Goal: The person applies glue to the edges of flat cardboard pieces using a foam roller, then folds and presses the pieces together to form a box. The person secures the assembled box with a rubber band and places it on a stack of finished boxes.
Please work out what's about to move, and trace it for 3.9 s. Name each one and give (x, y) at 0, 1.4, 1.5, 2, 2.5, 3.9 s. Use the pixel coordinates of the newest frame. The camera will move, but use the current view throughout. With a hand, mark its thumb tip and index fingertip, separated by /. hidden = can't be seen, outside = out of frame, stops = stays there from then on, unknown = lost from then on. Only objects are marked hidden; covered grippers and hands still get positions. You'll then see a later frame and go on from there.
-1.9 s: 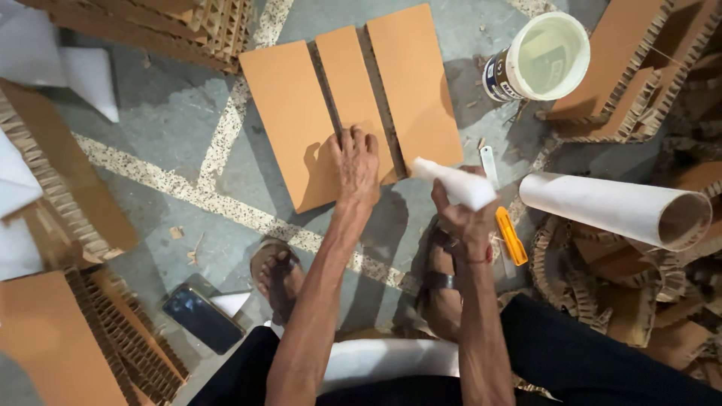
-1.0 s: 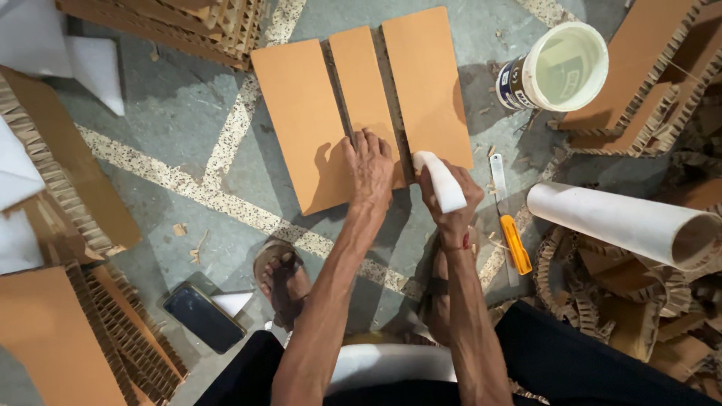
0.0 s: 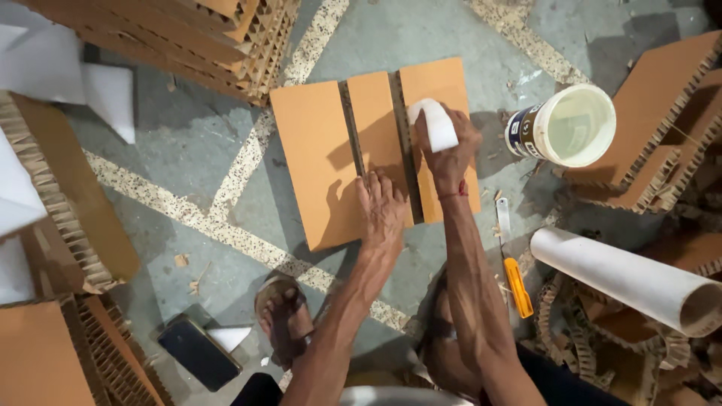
white foam glue applicator: (435, 123) (437, 118) (438, 142) (469, 141) (427, 55) (435, 54)
right hand: (421, 114)/(432, 102) (427, 136)/(442, 134) (427, 159)/(443, 156) (439, 154)/(453, 146) (411, 77)/(425, 76) (423, 81)/(439, 75)

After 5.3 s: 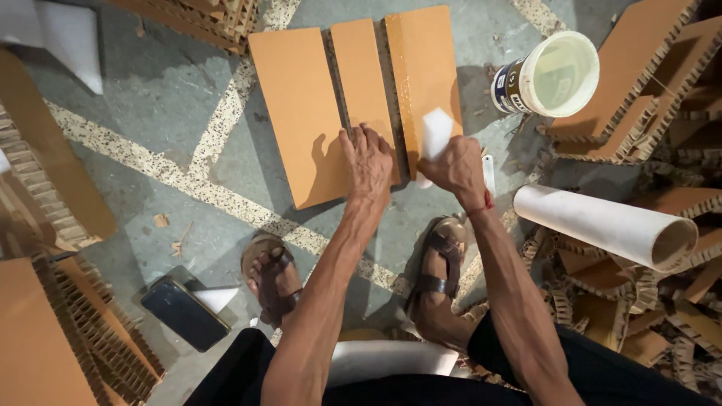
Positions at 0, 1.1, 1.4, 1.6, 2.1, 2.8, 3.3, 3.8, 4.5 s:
white foam glue applicator: (434, 136) outside (427, 64) (429, 112) (468, 124) (461, 141) (423, 46) (430, 99) (442, 85)
right hand: (423, 155)/(440, 155) (402, 14)/(416, 11) (413, 84)/(430, 80) (414, 129)/(429, 121) (437, 145)/(449, 140) (432, 159)/(441, 151) (407, 49)/(419, 55) (413, 111)/(429, 108) (419, 96)/(431, 91)

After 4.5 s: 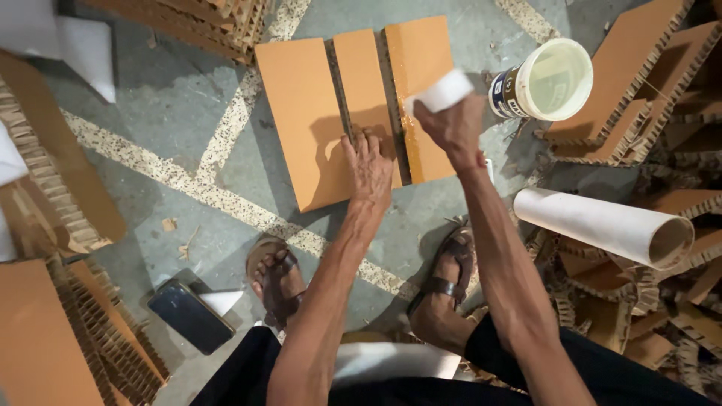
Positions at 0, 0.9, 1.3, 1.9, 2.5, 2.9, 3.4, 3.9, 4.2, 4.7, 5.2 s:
white foam glue applicator: (441, 92) (598, 80) (596, 72) (619, 85) (553, 119) (435, 149) (438, 164) (403, 195) (399, 195) (390, 174) (374, 121)
three-panel grooved cardboard sheet: (362, 109) (372, 111) (386, 101) (391, 102) (391, 99) (393, 99) (392, 99) (388, 97) (388, 98) (394, 95) (393, 92)
left hand: (381, 158)/(376, 139) (320, 152)/(281, 121) (321, 157)/(297, 126) (350, 200)/(337, 139) (348, 197)/(336, 145) (353, 187)/(338, 148) (349, 176)/(311, 138) (357, 184)/(328, 138) stops
right hand: (419, 103)/(431, 99) (566, 85)/(574, 81) (567, 84)/(583, 68) (595, 97)/(590, 107) (555, 116)/(540, 112) (415, 148)/(420, 144) (413, 161)/(423, 158) (383, 190)/(395, 181) (380, 191)/(387, 182) (374, 168)/(380, 154) (361, 115)/(370, 98)

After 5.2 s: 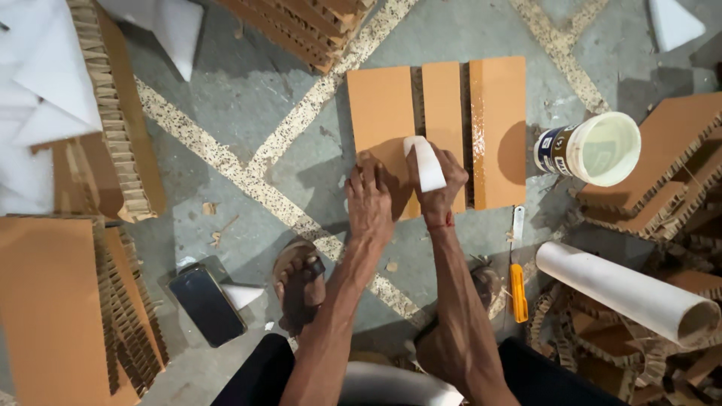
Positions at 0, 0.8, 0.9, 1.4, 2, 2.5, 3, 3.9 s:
white foam glue applicator: (425, 162) (418, 66) (417, 58) (421, 91) (462, 149) (433, 32) (438, 129) (435, 59)
right hand: (413, 153)/(426, 140) (400, 62)/(416, 57) (400, 54)/(416, 52) (404, 108)/(420, 109) (431, 157)/(443, 156) (414, 62)/(430, 63) (418, 150)/(439, 151) (411, 69)/(422, 68)

